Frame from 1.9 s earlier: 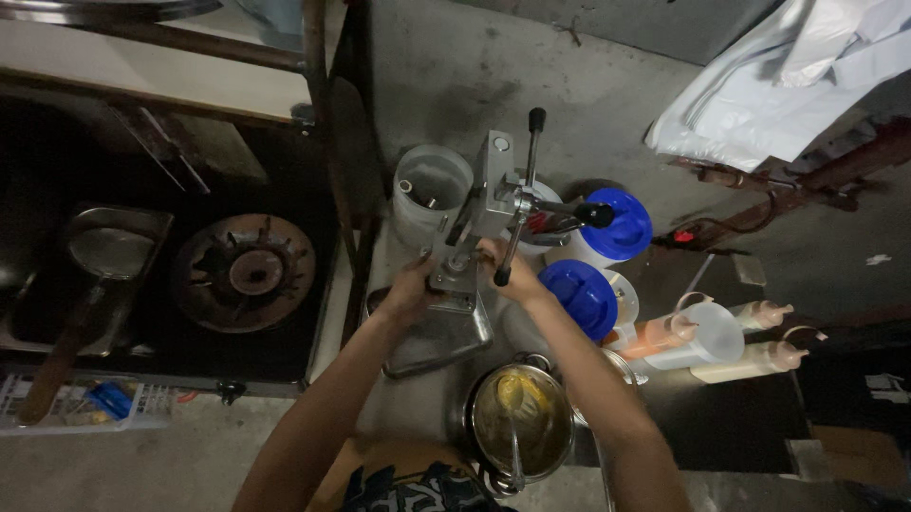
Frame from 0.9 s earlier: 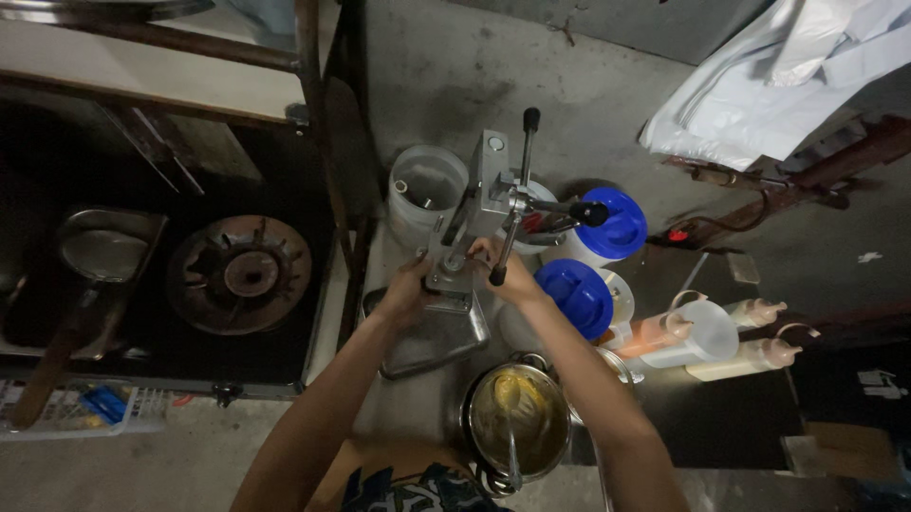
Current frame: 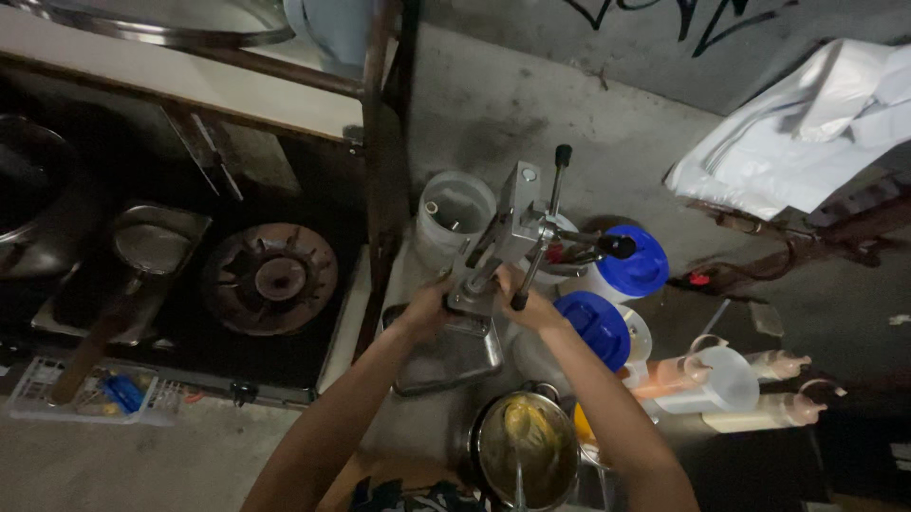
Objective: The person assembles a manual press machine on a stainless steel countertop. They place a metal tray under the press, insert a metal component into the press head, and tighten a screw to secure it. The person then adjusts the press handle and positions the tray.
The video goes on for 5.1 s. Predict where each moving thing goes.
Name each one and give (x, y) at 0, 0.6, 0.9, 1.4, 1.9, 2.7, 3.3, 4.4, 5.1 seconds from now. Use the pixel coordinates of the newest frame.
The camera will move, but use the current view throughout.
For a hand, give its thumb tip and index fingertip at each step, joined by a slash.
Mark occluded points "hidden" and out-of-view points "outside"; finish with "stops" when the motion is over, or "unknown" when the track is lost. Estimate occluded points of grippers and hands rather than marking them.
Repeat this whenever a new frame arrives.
right hand: (499, 295)/(490, 271) (483, 289)/(472, 274) (483, 288)/(473, 273) (489, 293)/(481, 279) (494, 295)/(488, 276) stops

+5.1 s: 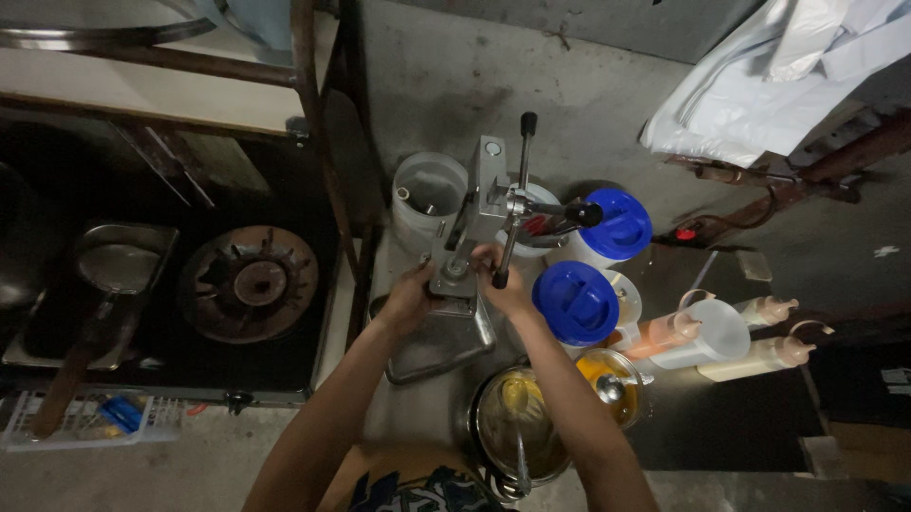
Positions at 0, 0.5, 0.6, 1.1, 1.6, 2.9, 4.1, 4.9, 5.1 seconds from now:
left hand: (430, 259)/(446, 263) (432, 263)/(449, 267) (431, 264)/(446, 267) (449, 280)/(453, 268) (443, 255)/(457, 257) stops
right hand: (481, 268)/(477, 254) (450, 301)/(454, 286) (447, 295)/(450, 281) (460, 290)/(457, 283) (465, 288)/(460, 273) stops

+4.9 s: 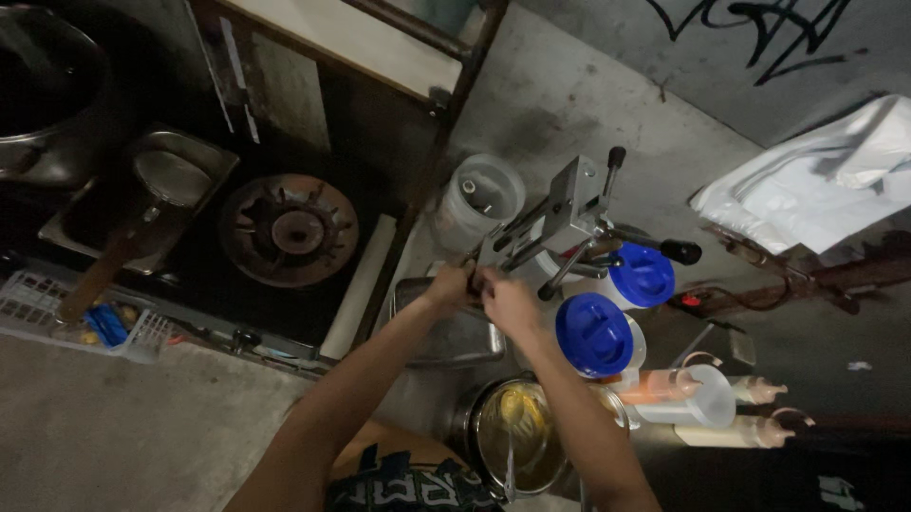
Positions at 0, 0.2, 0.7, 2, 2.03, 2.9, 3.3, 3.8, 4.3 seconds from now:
metal manual press with spoked handle: (548, 230) (548, 230) (548, 230) (548, 230) (548, 230) (532, 233) (523, 229) stops
left hand: (473, 258)/(483, 260) (473, 257)/(482, 254) (473, 255)/(482, 249) (450, 280)/(448, 268) (452, 284)/(448, 275) (452, 307)/(441, 255) (435, 293)/(442, 283) (426, 291)/(435, 290) (434, 291)/(439, 292)
right hand: (485, 290)/(483, 273) (486, 287)/(489, 272) (485, 285)/(484, 275) (521, 333)/(526, 326) (521, 331)/(528, 323) (620, 193)/(600, 184) (511, 277)/(511, 264) (497, 275)/(492, 261) (499, 270)/(498, 256)

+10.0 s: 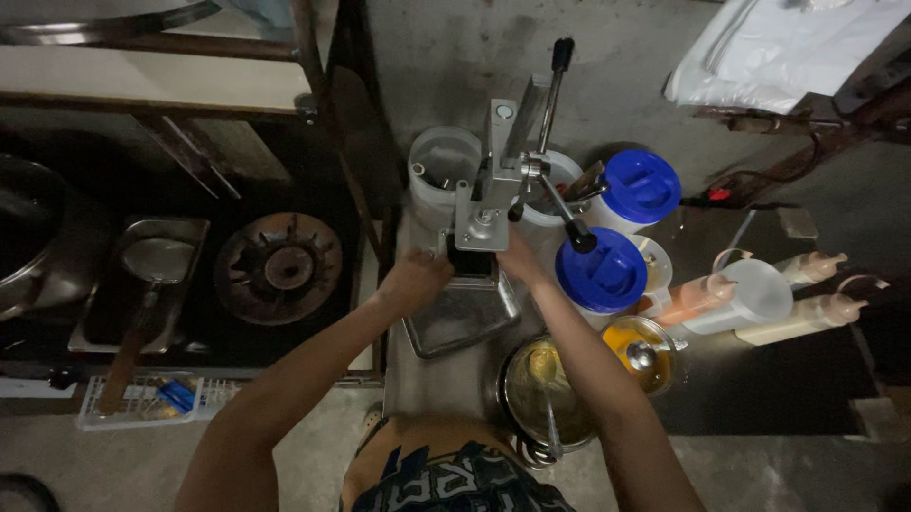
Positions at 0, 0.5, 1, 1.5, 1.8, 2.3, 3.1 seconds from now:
square metal cutting grid: (471, 263) (462, 268) (439, 313) (449, 318) (454, 310) stops
left hand: (436, 282)/(440, 276) (431, 278)/(431, 281) (400, 322)/(408, 327) (417, 320)/(419, 319) (431, 315)/(430, 320) (430, 283)/(433, 275) (427, 291)/(446, 275)
right hand: (485, 236)/(486, 219) (490, 246)/(492, 230) (481, 304)/(480, 294) (513, 251)/(511, 245) (509, 231)/(506, 218) (503, 229)/(498, 219) (493, 233)/(497, 228)

